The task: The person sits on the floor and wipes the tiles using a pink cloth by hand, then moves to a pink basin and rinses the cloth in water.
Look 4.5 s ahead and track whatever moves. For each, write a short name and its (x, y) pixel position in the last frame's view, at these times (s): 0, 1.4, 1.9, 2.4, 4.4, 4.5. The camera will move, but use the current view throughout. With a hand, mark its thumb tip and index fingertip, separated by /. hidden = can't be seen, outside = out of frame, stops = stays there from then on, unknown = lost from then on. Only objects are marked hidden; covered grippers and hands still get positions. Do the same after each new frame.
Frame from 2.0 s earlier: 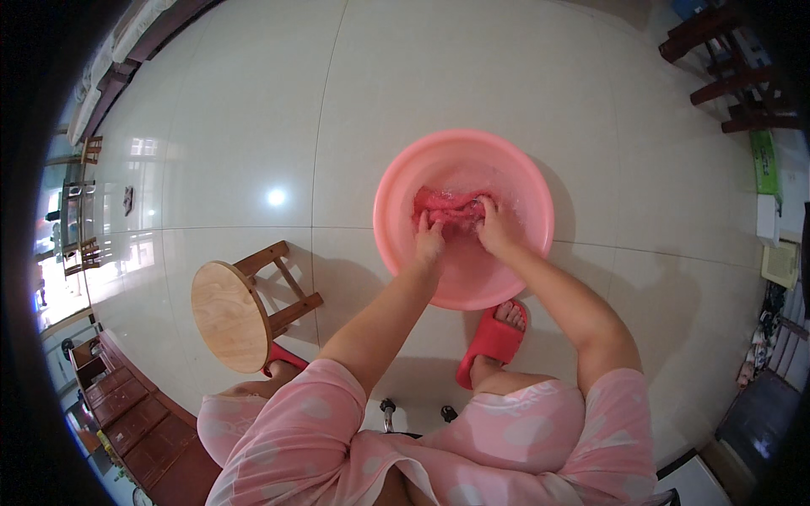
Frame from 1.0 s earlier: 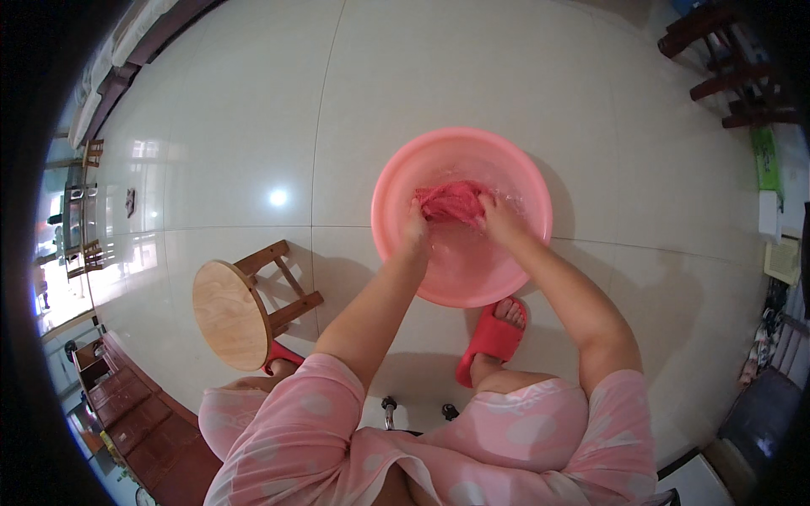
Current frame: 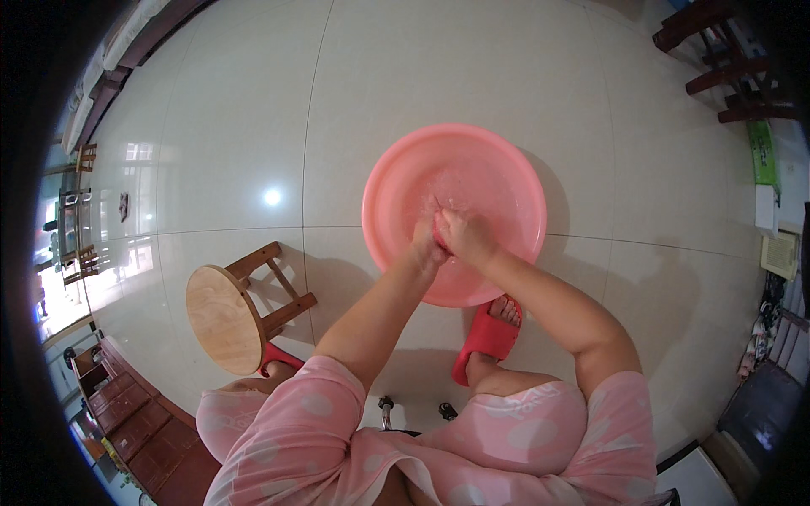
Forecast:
pink cloth: (440, 230) (432, 211) (425, 187) (427, 192) (451, 216) (451, 209)
left hand: (430, 199)/(454, 206) (420, 194)/(431, 202) (396, 184)/(402, 184) (416, 179)/(436, 178) (428, 200)/(445, 201) (419, 198)/(432, 196)
right hand: (436, 219)/(444, 226) (422, 226)/(433, 228) (460, 216)/(451, 196) (430, 208)/(431, 205) (456, 197)/(459, 194) (460, 198)/(461, 191)

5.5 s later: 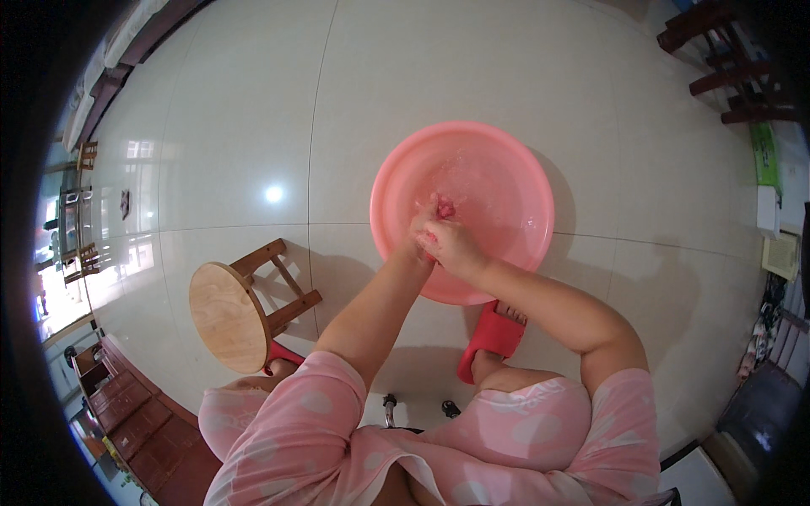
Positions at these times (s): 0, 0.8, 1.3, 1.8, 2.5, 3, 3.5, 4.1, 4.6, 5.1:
pink cloth: (443, 214) (448, 206) (476, 187) (456, 222) (454, 216) (445, 220) (443, 231) (431, 231) (345, 282) (250, 369)
left hand: (425, 192)/(444, 201) (434, 218)/(421, 192) (456, 192)/(453, 181) (458, 190)/(452, 189) (451, 179)/(464, 197) (436, 188)/(448, 205) (433, 207)/(430, 200) (413, 233)/(412, 221) (295, 274)/(330, 254) (224, 367)/(228, 336)
right hand: (420, 236)/(428, 239) (476, 217)/(472, 199) (501, 170)/(490, 176) (473, 183)/(441, 206) (439, 244)/(443, 240) (448, 246)/(443, 241) (440, 247)/(440, 232) (434, 214)/(432, 211) (327, 276)/(341, 232) (242, 365)/(247, 348)

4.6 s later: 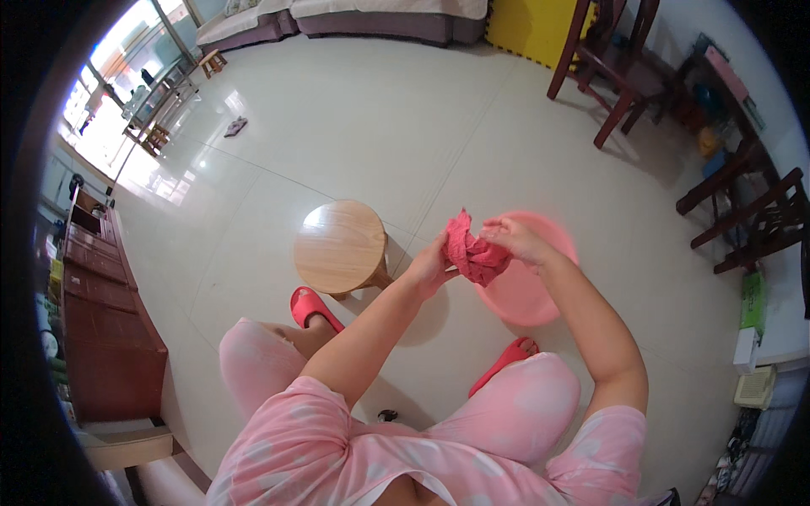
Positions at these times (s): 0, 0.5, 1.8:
pink cloth: (473, 252) (406, 250) (427, 237)
left hand: (448, 230)/(467, 235) (402, 229)/(412, 220) (425, 235)/(440, 230)
right hand: (482, 233)/(483, 225) (432, 229)/(430, 230) (461, 222)/(465, 218)

